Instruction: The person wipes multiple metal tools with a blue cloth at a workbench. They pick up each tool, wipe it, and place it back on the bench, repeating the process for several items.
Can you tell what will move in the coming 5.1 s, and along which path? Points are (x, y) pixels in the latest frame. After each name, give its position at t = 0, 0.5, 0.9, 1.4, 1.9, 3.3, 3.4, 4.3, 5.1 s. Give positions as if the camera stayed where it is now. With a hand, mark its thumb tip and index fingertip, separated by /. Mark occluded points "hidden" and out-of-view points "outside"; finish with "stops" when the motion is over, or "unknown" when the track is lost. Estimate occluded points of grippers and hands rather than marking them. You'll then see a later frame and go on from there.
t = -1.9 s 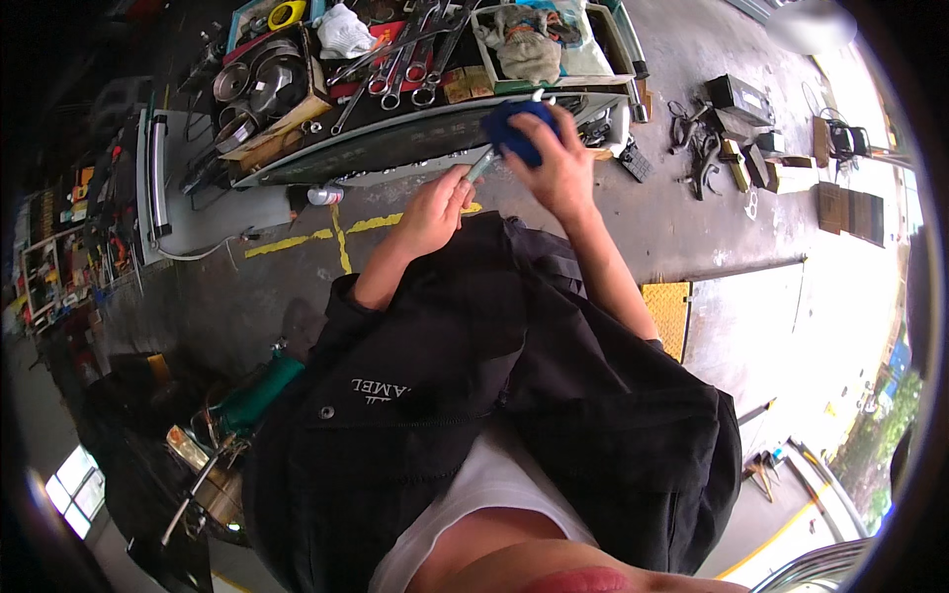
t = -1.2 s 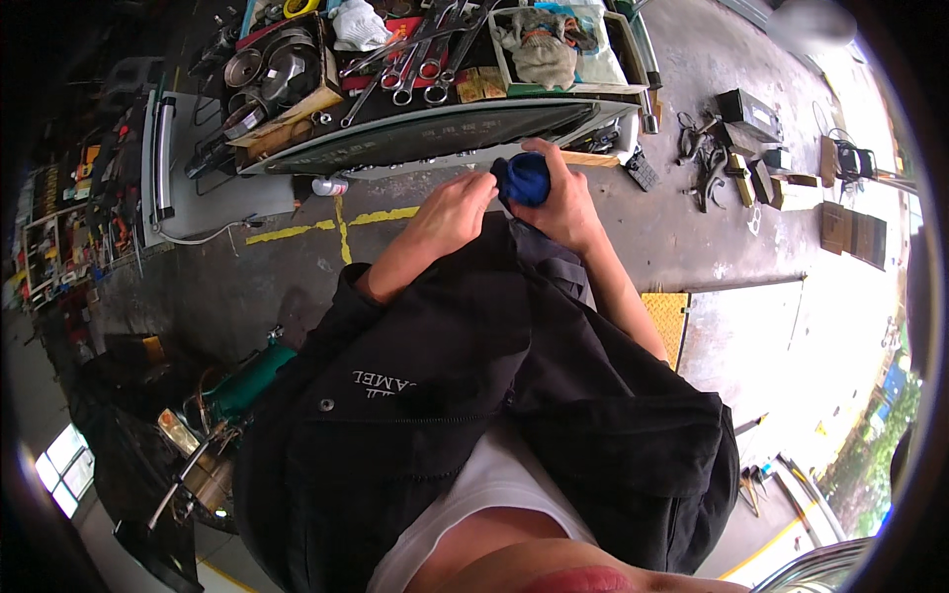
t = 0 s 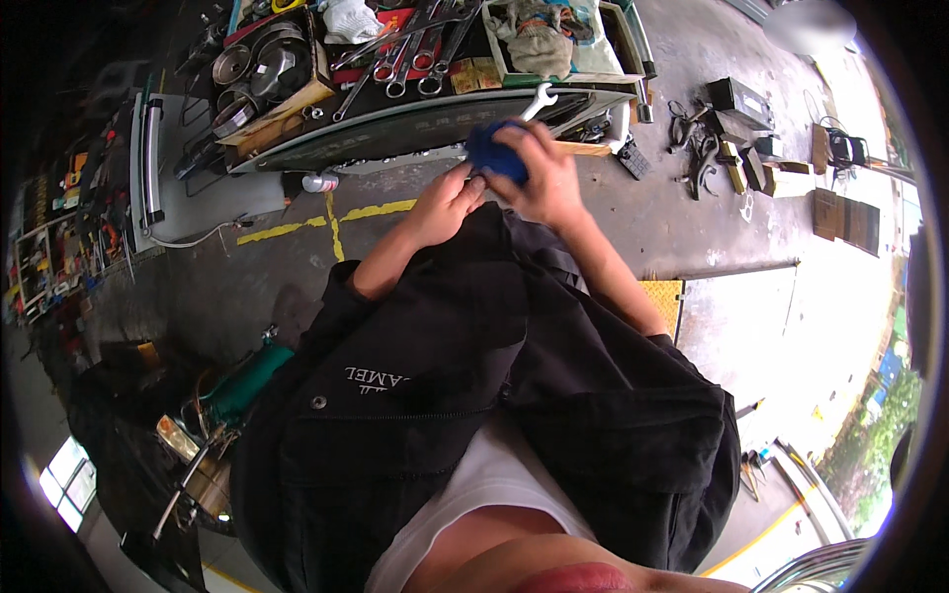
blue cloth: (497, 150) (528, 142) (552, 130) (550, 124) (532, 127) (553, 135) (549, 138) (518, 188) (472, 182)
silver combination wrench: (517, 122) (505, 161) (511, 158) (508, 150) (498, 147) (501, 135) (500, 136) (502, 172) (434, 183)
left hand: (483, 182)/(479, 193) (488, 192)/(483, 193) (481, 197)/(477, 199) (476, 193)/(474, 200) (465, 192)/(464, 196) (470, 167)/(470, 178) (473, 166)/(473, 177) (496, 192)/(506, 162) (434, 180)/(445, 180)
right hand: (494, 174)/(501, 135) (522, 162)/(528, 125) (547, 141)/(561, 110) (546, 132)/(562, 100) (534, 140)/(539, 103) (551, 146)/(575, 121) (548, 146)/(572, 124) (502, 199)/(514, 174) (462, 202)/(472, 160)

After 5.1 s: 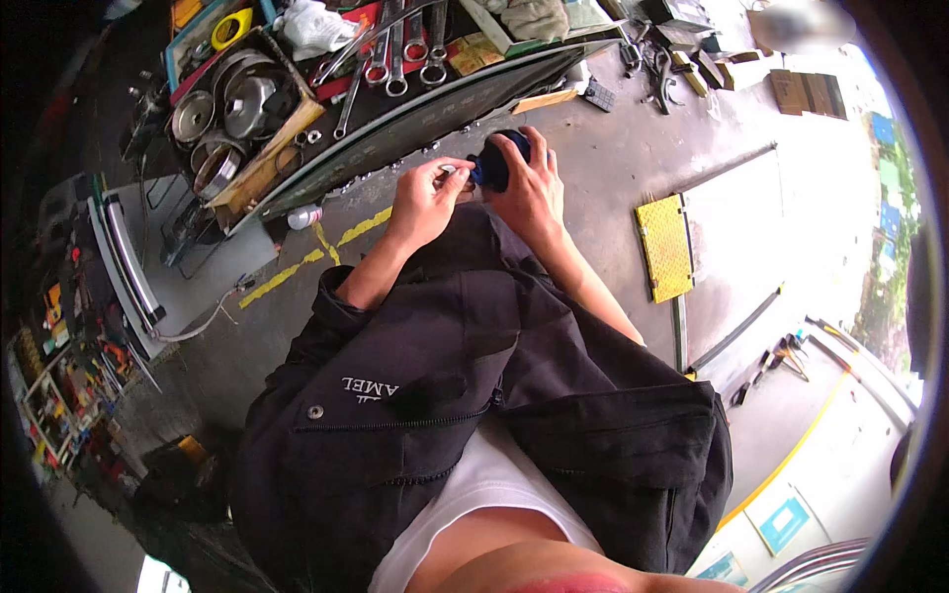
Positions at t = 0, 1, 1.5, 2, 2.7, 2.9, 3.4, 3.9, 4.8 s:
blue cloth: (500, 160) (575, 204) (572, 283) (558, 294) (554, 278) (553, 260) (550, 249) (544, 208) (492, 153)
silver combination wrench: (463, 172) (496, 209) (525, 276) (512, 286) (502, 274) (455, 252) (381, 211) (387, 159) hidden
left hand: (464, 169)/(471, 167) (453, 219)/(463, 214) (483, 288)/(489, 273) (471, 310)/(481, 290) (460, 293)/(472, 277) (426, 269)/(433, 254) (390, 207)/(386, 192) (392, 161)/(391, 151) (415, 155)/(399, 154)
right hand: (494, 183)/(494, 138) (565, 211)/(574, 180) (576, 268)/(560, 260) (561, 275)/(547, 275) (558, 260)/(546, 255) (559, 246)/(549, 239) (555, 233)/(549, 225) (549, 190)/(545, 185) (492, 134)/(493, 133)

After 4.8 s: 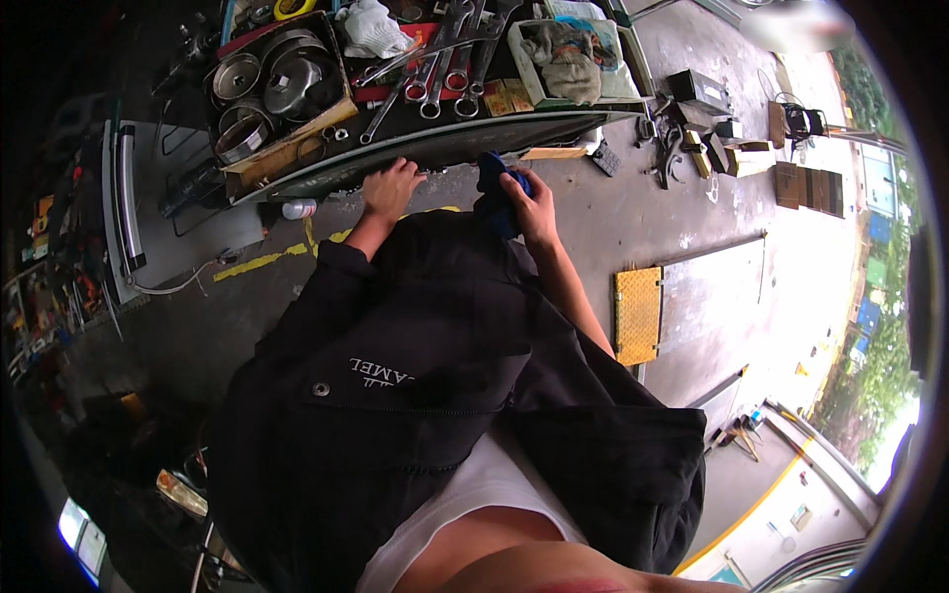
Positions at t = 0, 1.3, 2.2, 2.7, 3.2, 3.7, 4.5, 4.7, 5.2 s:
blue cloth: (498, 194) (533, 171) (536, 181) (539, 112) (481, 142) (487, 175) (521, 166) (505, 173) (460, 182)
large silver combination wrench: hidden (439, 52) (453, 52) (508, 158) (468, 132) (507, 127) (548, 133) (542, 140) (523, 154)
left hand: (425, 177)/(411, 172) (425, 44)/(424, 37) (443, 67)/(435, 54) (522, 169)/(517, 157) (448, 162)/(465, 162) (448, 156)/(450, 154) (539, 177)/(505, 132) (516, 196)/(495, 138) (467, 200)/(443, 172)
right hand: (504, 177)/(504, 176) (537, 154)/(536, 147) (541, 165)/(539, 152) (533, 133)/(565, 87) (497, 192)/(484, 173) (536, 135)/(523, 125) (539, 120)/(529, 131) (529, 132)/(521, 138) (556, 131)/(538, 138)

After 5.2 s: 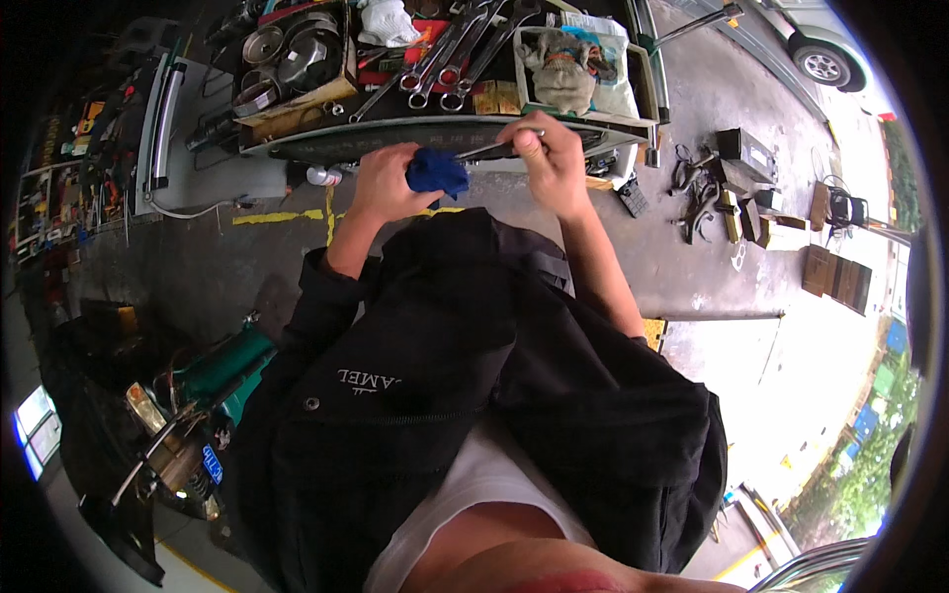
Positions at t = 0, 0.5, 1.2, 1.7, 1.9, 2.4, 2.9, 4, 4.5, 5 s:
blue cloth: (437, 172) (467, 182) (411, 146) (405, 146) (410, 152) (377, 150) (436, 171) (379, 161) (426, 157) (417, 155)
large silver combination wrench: (483, 148) (495, 155) (405, 142) (406, 142) (411, 137) (445, 157) (394, 117) (434, 167) (413, 130) (409, 150)
left hand: (439, 190)/(424, 159) (477, 196)/(468, 166) (377, 120)/(390, 114) (375, 125)/(401, 113) (376, 125)/(400, 115) (338, 125)/(362, 105) (420, 157)/(436, 134) (353, 135)/(389, 120) (367, 126)/(436, 118) (430, 146)/(424, 125)
right hand: (516, 129)/(507, 136) (470, 154)/(460, 142) (465, 190)/(457, 169) (469, 181)/(460, 181) (465, 181)/(465, 182) (481, 158)/(476, 170) (462, 185)/(453, 170) (474, 194)/(477, 206) (456, 175)/(448, 188) (459, 187)/(453, 174)

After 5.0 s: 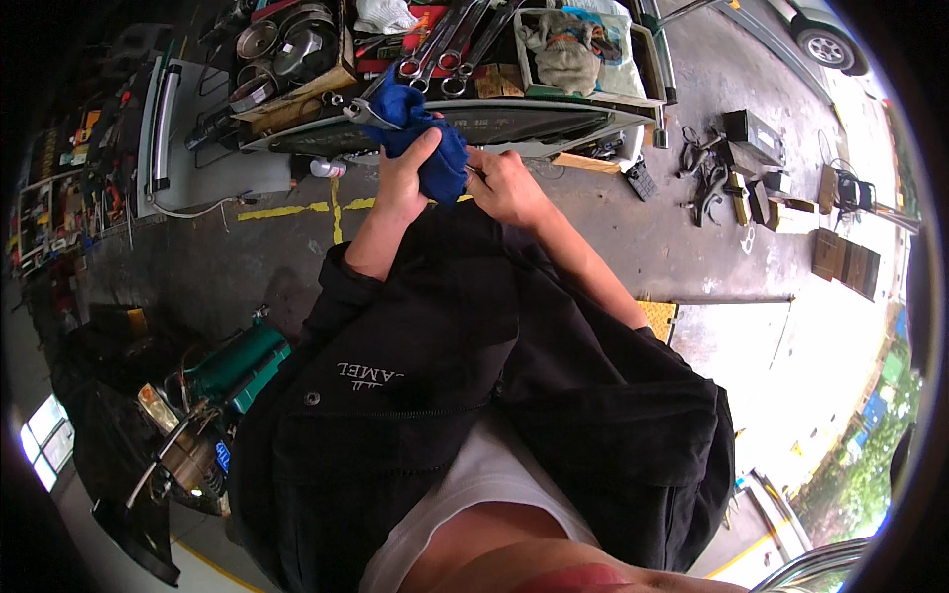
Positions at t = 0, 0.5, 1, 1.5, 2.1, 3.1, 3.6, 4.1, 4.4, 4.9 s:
blue cloth: (420, 141) (384, 145) (426, 150) (471, 159) (456, 151) (442, 220) (393, 253) (414, 329) (349, 324) (348, 316)
large silver combination wrench: (411, 136) (432, 161) (389, 124) (492, 127) (536, 140) (518, 189) (480, 235) (440, 304) (417, 315) (474, 226)
left hand: (432, 131)/(425, 110) (359, 121)/(371, 109) (440, 145)/(434, 124) (491, 188)/(480, 147) (484, 172)/(475, 133) (467, 241)/(443, 194) (415, 265)/(394, 232) (416, 355)/(407, 306) (368, 335)/(351, 308) (363, 319)/(347, 294)
right hand: (464, 173)/(457, 159) (455, 179)/(463, 186) (463, 184)/(465, 190) (487, 126)/(482, 123) (560, 124)/(542, 122) (535, 175)/(520, 173) (505, 225)/(491, 224) (436, 307)/(433, 302) (431, 307)/(422, 304) (486, 230)/(482, 222)

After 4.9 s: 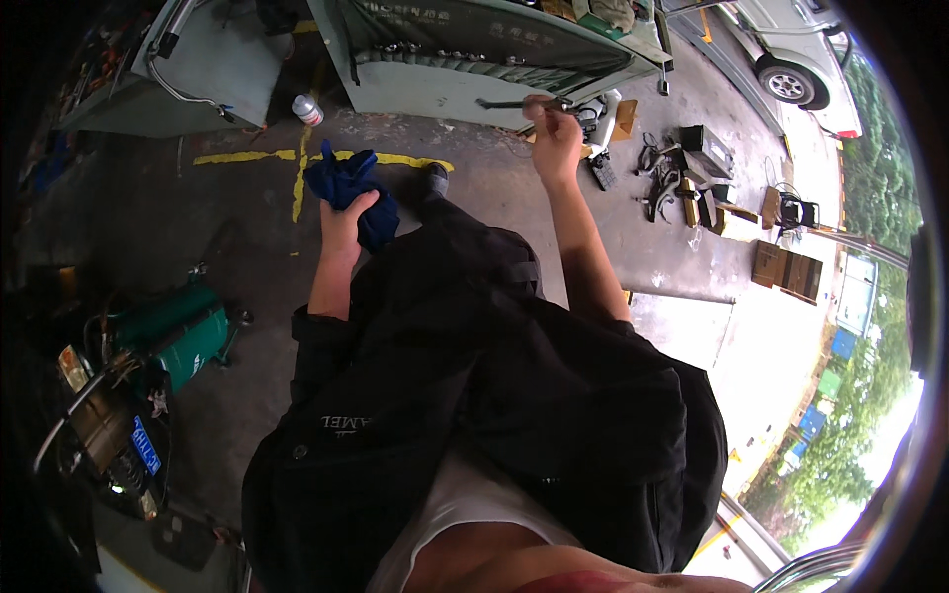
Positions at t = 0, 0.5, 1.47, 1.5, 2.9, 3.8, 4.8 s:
blue cloth: (351, 191) (330, 121) (441, 22) (447, 20) (531, 48) (444, 36) (378, 47)
large silver combination wrench: (523, 104) (508, 52) (494, 63) (494, 63) hidden hidden hidden
slim silver wrench: outside outside outside outside outside (408, 72) (351, 89)
left hand: (373, 192)/(354, 169) (351, 110)/(321, 109) (466, 39)/(443, 12) (473, 38)/(450, 10) outside (416, 79)/(423, 63) (346, 107)/(354, 98)
right hand: (536, 107)/(530, 103) (506, 56)/(501, 52) (493, 64)/(490, 56) (494, 61)/(493, 49) (531, 53)/(534, 35) (450, 69)/(447, 33) (374, 78)/(367, 43)

